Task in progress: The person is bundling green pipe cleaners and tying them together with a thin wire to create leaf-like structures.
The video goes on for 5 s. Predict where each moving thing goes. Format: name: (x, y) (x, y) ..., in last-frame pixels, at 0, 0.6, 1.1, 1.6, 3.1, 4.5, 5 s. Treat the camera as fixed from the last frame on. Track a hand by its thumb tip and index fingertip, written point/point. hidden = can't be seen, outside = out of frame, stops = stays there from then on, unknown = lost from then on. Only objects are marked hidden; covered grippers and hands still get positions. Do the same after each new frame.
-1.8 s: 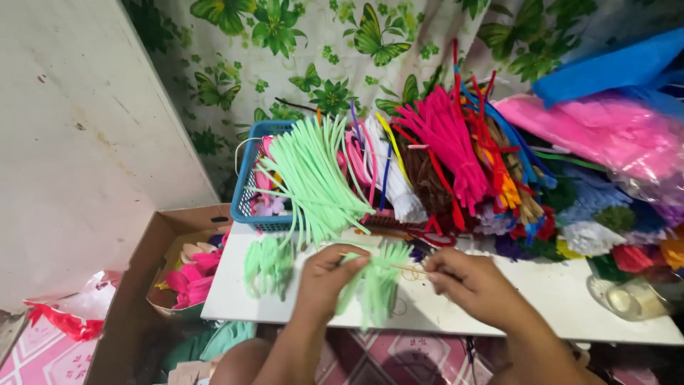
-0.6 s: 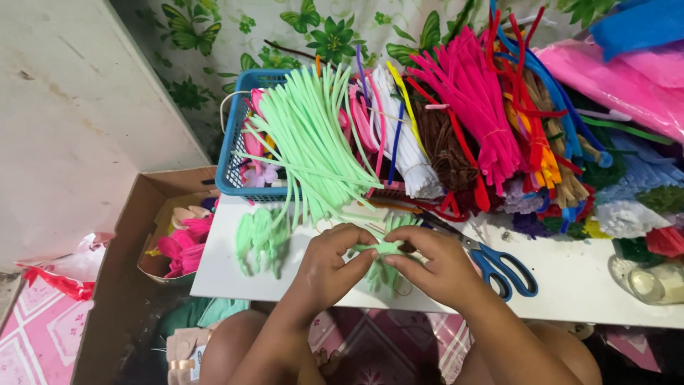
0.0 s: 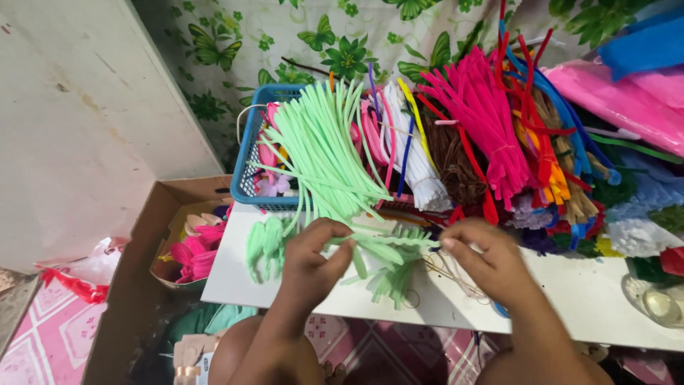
green pipe cleaner leaf: (376, 246) (409, 250) (439, 242) (412, 243) (403, 247) (394, 278) (420, 265)
left hand: (351, 241)/(353, 238) (396, 242)/(399, 244) (389, 261)/(388, 246) (407, 259)/(401, 262) (398, 250)/(385, 263) (377, 277)/(374, 277) (415, 290)/(405, 291)
right hand: (448, 246)/(442, 241) (422, 258)/(421, 259) (461, 240)/(459, 240) (427, 247)/(421, 243) (400, 273)/(389, 274) (405, 274)/(414, 280) (437, 278)/(426, 258)

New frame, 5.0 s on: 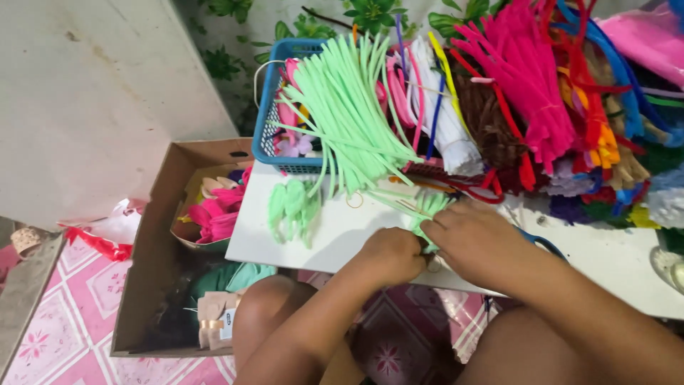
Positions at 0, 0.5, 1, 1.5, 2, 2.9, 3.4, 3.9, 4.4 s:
green pipe cleaner leaf: (425, 237) (403, 281) (402, 288) (397, 281) (403, 269) (413, 264) (436, 258) (431, 266) (425, 237)
left hand: (419, 261)/(409, 263) (438, 278)/(431, 287) (434, 285)/(431, 296) (415, 266)/(410, 272) (428, 254)/(426, 259) (429, 252)/(423, 262) (435, 268)/(405, 283) (432, 277)/(408, 284) (419, 244)/(404, 258)
right hand: (442, 249)/(431, 230) (442, 266)/(420, 249) (438, 272)/(427, 260) (430, 263)/(430, 260) (444, 254)/(436, 245) (447, 261)/(449, 254) (435, 247)/(443, 248) (428, 252)/(438, 249) (434, 246)/(444, 245)

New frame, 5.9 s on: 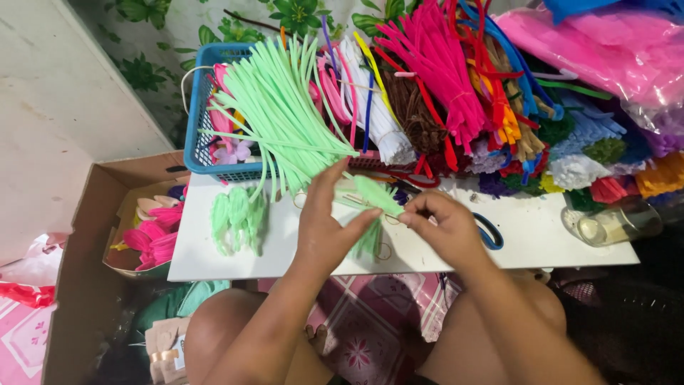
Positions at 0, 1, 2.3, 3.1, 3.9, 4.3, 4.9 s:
green pipe cleaner leaf: (378, 197) (371, 230) (356, 217) (229, 195) (222, 205) stops
green pipe cleaner bunch: hidden hidden hidden hidden (363, 135) (353, 81) (326, 149)
left hand: (382, 215)/(347, 160) (374, 228)/(373, 231) (350, 238)/(343, 235) (221, 201)/(208, 188) (253, 146)/(260, 131) (328, 164)/(324, 160) (361, 185)/(357, 180)
right hand: (404, 220)/(408, 217) (377, 207)/(374, 204) (372, 209)/(368, 198) (348, 149)/(358, 147) (458, 150)/(456, 139) (410, 156)/(411, 147) (368, 194)/(368, 190)

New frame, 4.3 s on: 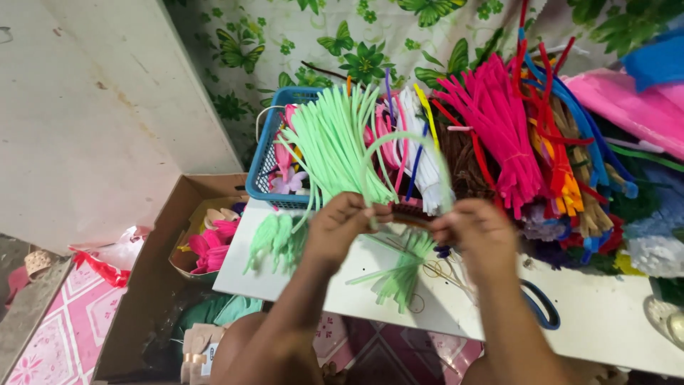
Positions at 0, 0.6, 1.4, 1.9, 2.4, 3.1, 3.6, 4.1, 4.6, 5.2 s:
green pipe cleaner bunch: (406, 137) (371, 197) (359, 195) (361, 220) (359, 220) (362, 227) (402, 246) (384, 235) (373, 236) (396, 237)
left hand: (370, 211)/(367, 207) (399, 237)/(396, 231) (395, 233)/(390, 233) (350, 217)/(353, 202) (312, 192)/(323, 190) (349, 211)/(353, 202) (391, 227)/(395, 219) (367, 213)/(370, 208) (355, 215)/(359, 211) (388, 223)/(388, 221)
right hand: (456, 215)/(458, 207) (407, 246)/(407, 242) (404, 247)/(400, 247) (411, 253)/(411, 260) (411, 249)/(411, 255) (416, 249)/(414, 239) (408, 255)/(414, 247) (418, 258)/(413, 254) (414, 271)/(407, 260) (405, 250)/(398, 242)

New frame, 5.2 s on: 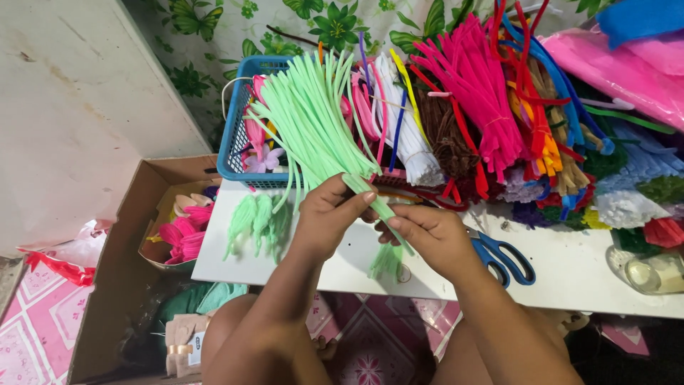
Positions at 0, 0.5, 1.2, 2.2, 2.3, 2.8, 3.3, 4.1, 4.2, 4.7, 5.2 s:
green pipe cleaner bunch: (381, 210) (386, 214) (393, 247) (389, 206) (389, 203) (389, 208) (401, 214) (401, 220) (402, 220) (397, 225) (397, 227)
left hand: (371, 196)/(370, 194) (378, 201)/(378, 200) (386, 252)/(381, 253) (387, 204)/(385, 209) (389, 200)/(386, 206) (383, 195)/(382, 201) (402, 225)/(409, 234) (402, 229)/(380, 248) (401, 230)/(383, 248) (404, 231)/(377, 255) (411, 239)/(419, 256)
right hand: (391, 223)/(382, 214) (397, 226)/(389, 225) (404, 260)/(405, 262) (393, 213)/(400, 223) (394, 209)/(399, 219) (382, 224)/(378, 239) (433, 205)/(423, 199) (415, 220)/(411, 220) (416, 221)/(413, 221) (408, 227)/(410, 229) (411, 215)/(410, 214)

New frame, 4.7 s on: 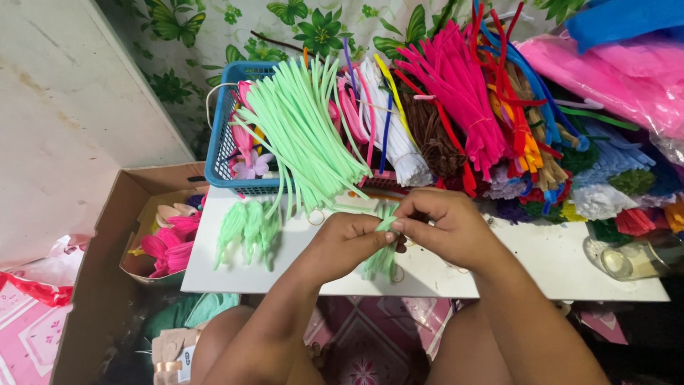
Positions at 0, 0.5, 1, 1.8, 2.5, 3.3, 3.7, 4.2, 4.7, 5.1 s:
green pipe cleaner bunch: (387, 226) (387, 228) (266, 174) (315, 183) (334, 195) (375, 218) (306, 171) (327, 183) (347, 195) (390, 230)
long green pipe cleaner: hidden hidden hidden (443, 215) (387, 243) (414, 273) (389, 216) (393, 253) (401, 257) (400, 268)
left hand: (394, 231)/(369, 256) (402, 239)/(410, 255) (278, 176)/(297, 179) (329, 189)/(349, 185) (348, 199)/(368, 187) (361, 226)/(383, 199) (308, 187)/(319, 148) (324, 202)/(342, 162) (345, 211)/(364, 176) (376, 240)/(377, 226)
right hand: (398, 227)/(400, 229) (400, 216)/(399, 215) (323, 165)/(319, 156) (444, 233)/(434, 201) (381, 248)/(379, 242) (379, 226)/(381, 254) (471, 258)/(460, 235) (471, 224)/(462, 208) (477, 200)/(464, 189) (405, 210)/(385, 196)

